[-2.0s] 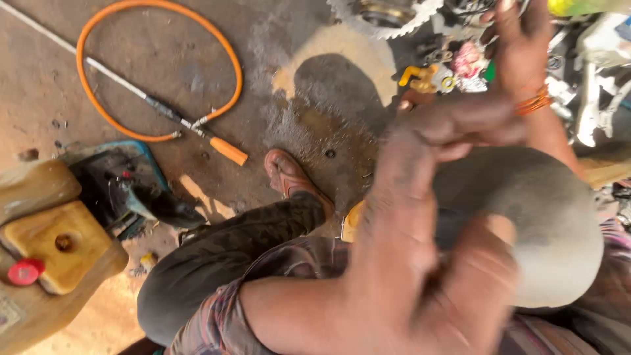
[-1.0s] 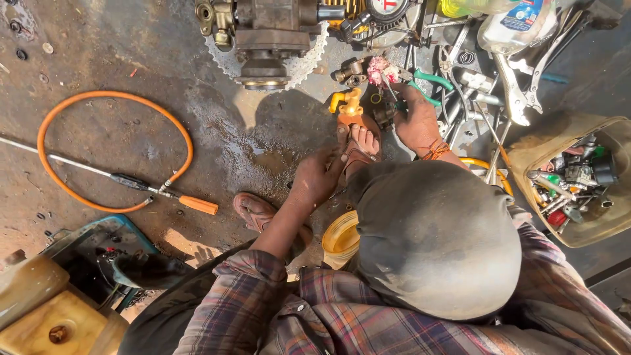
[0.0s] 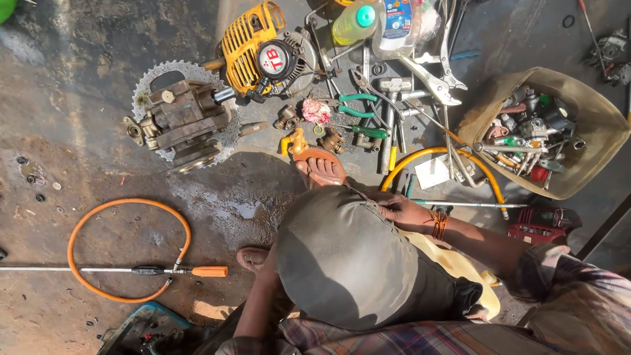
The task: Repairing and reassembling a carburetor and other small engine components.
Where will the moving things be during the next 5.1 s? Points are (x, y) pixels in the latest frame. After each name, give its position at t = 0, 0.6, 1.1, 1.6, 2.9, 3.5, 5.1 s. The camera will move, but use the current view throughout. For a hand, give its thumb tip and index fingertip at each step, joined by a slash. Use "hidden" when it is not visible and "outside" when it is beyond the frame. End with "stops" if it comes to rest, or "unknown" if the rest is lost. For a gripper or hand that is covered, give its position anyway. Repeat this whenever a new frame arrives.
green-handled needle-nose pliers: (347, 104) (347, 104) (347, 104) (347, 104) (347, 104) (347, 104) (310, 228)
metal carburetor body with oval flange: (287, 117) (287, 117) (287, 117) (287, 117) (283, 152) (287, 163) (212, 310)
crumpled pink and white rag: (315, 110) (315, 110) (315, 110) (315, 110) hidden (323, 179) (273, 123)
dark steel pliers: (367, 197) (371, 87) (361, 85) stops
left hand: (298, 252)/(295, 237) (254, 251)/(271, 214) (288, 241)/(283, 219) (293, 199)/(284, 187) (282, 156)/(274, 147) (292, 157)/(289, 159) (183, 308)/(209, 288)
right hand: (378, 211)/(371, 207) (387, 130)/(388, 119) (418, 47)/(420, 39) (355, 122)/(348, 99) (294, 165)/(287, 140) (302, 170)/(297, 168) (343, 265)/(304, 252)

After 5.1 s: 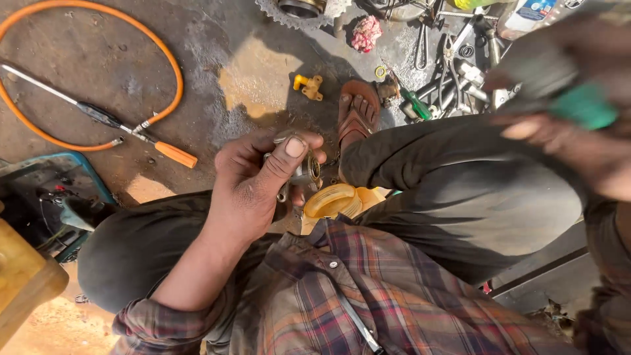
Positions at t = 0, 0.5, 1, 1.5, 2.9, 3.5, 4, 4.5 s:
green-handled needle-nose pliers: (577, 104) (339, 179) (314, 195) (304, 191) (315, 188) (267, 231) (272, 251) (281, 244)
metal carburetor body with oval flange: (301, 166) (264, 194) (245, 181) (225, 164) (228, 166) (207, 195) (223, 221) (227, 215)
left hand: (295, 142)/(313, 141) (242, 185)/(269, 182) (225, 203)/(237, 197) (217, 173)/(232, 164) (229, 172)/(231, 179) (189, 214)/(200, 192) (223, 242)/(228, 209) (226, 232)/(233, 204)
right hand: (527, 168)/(508, 136) (378, 203)/(350, 175) (332, 227)/(349, 197) (339, 208)/(334, 186) (353, 199)/(341, 170) (298, 250)/(278, 241) (293, 260)/(279, 272) (294, 267)/(288, 270)

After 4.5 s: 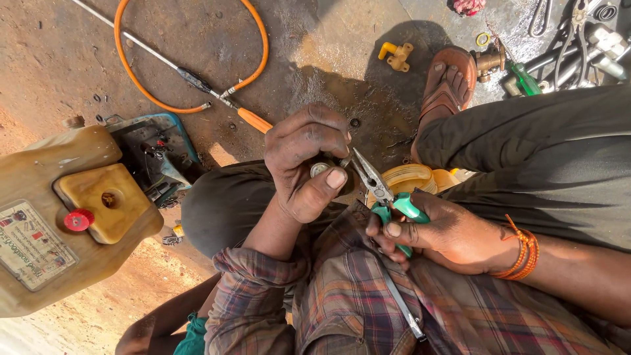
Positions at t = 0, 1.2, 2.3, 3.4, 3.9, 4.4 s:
green-handled needle-nose pliers: (387, 200) hidden (585, 55) stops
metal carburetor body with oval flange: (328, 168) (302, 93) (471, 176) (412, 182) (420, 180) (426, 180)
green-handled screwdriver: (522, 78) (522, 78) outside (471, 350) (495, 322) (429, 328)
left hand: (342, 177)/(343, 154) (287, 105)/(294, 64) (456, 162)/(451, 143) (412, 164)/(427, 153) (412, 169)/(421, 157) (427, 175)/(435, 158)
right hand: (388, 229)/(376, 233) outside outside (424, 288)/(452, 275) (432, 317)/(448, 293) (378, 311)/(412, 291)

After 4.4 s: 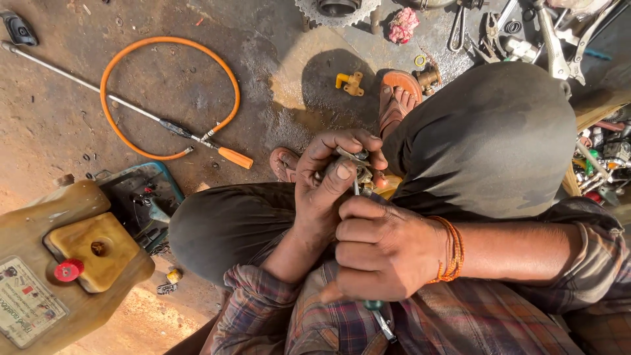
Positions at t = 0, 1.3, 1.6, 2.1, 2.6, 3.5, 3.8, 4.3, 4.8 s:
green-handled needle-nose pliers: (506, 58) (506, 58) (506, 58) hidden hidden (507, 62) (504, 61) outside (567, 185)
metal carburetor body with oval flange: (355, 168) (336, 129) (351, 142) (419, 196) (439, 205) (373, 192) (387, 182) (399, 202) (386, 226)
green-handled screwdriver: (371, 294) (434, 46) outside (522, 88) (545, 100) (388, 167) (419, 156) (498, 153) (485, 176)
left hand: (353, 163)/(360, 149) (316, 114)/(329, 104) (335, 121)/(351, 117) (394, 163)/(433, 146) (436, 165)/(453, 161) (369, 190)/(379, 164) (383, 176)/(396, 154) (408, 183)/(431, 166) (389, 211)/(417, 191)
right hand: (331, 290)/(358, 267) (433, 53)/(437, 35) (545, 7)/outside (525, 100)/(556, 56) (538, 122)/(577, 71) (510, 89)/(528, 52) (500, 79)/(512, 76) outside (608, 157)/outside

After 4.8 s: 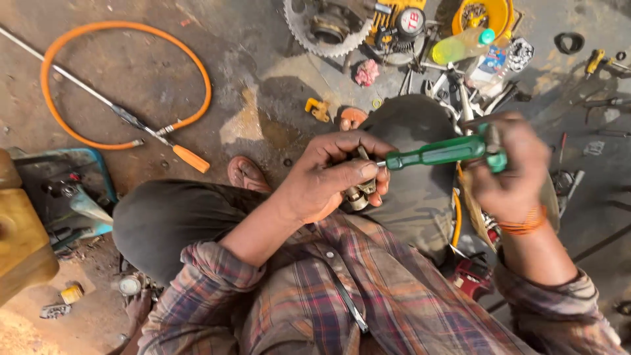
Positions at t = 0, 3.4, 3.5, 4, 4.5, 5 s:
green-handled needle-nose pliers: (490, 148) (360, 104) (347, 114) (365, 140) (374, 140) (378, 142)
metal carburetor body with oval flange: (361, 184) hidden (281, 152) (322, 125) (332, 125) (331, 133)
left hand: (367, 167)/(388, 157) (307, 141)/(297, 129) (292, 145)/(276, 129) (329, 132)/(317, 117) (340, 142)/(335, 126) (345, 157)/(339, 139)
right hand: (508, 144)/(528, 121) (348, 114)/(346, 107) (350, 116)/(351, 107) (362, 154)/(349, 100) (383, 161)/(356, 98) (388, 157)/(358, 100)

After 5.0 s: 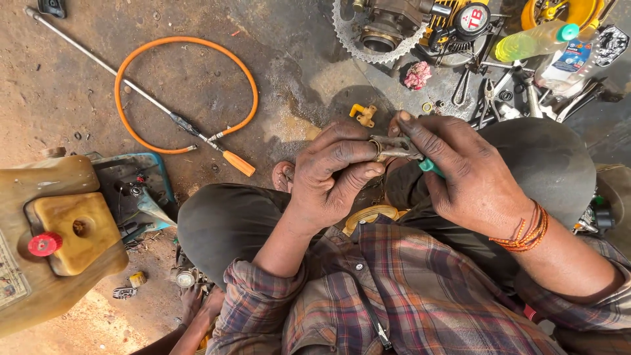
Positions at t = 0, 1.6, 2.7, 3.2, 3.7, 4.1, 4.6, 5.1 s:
green-handled needle-nose pliers: (422, 156) hidden hidden hidden (475, 128) (459, 114) (528, 118) (436, 182)
metal carburetor body with oval flange: (371, 150) hidden hidden hidden hidden (315, 169) (369, 138) (364, 136)
left hand: (385, 174)/(378, 155) (341, 152)/(341, 139) outside outside unknown

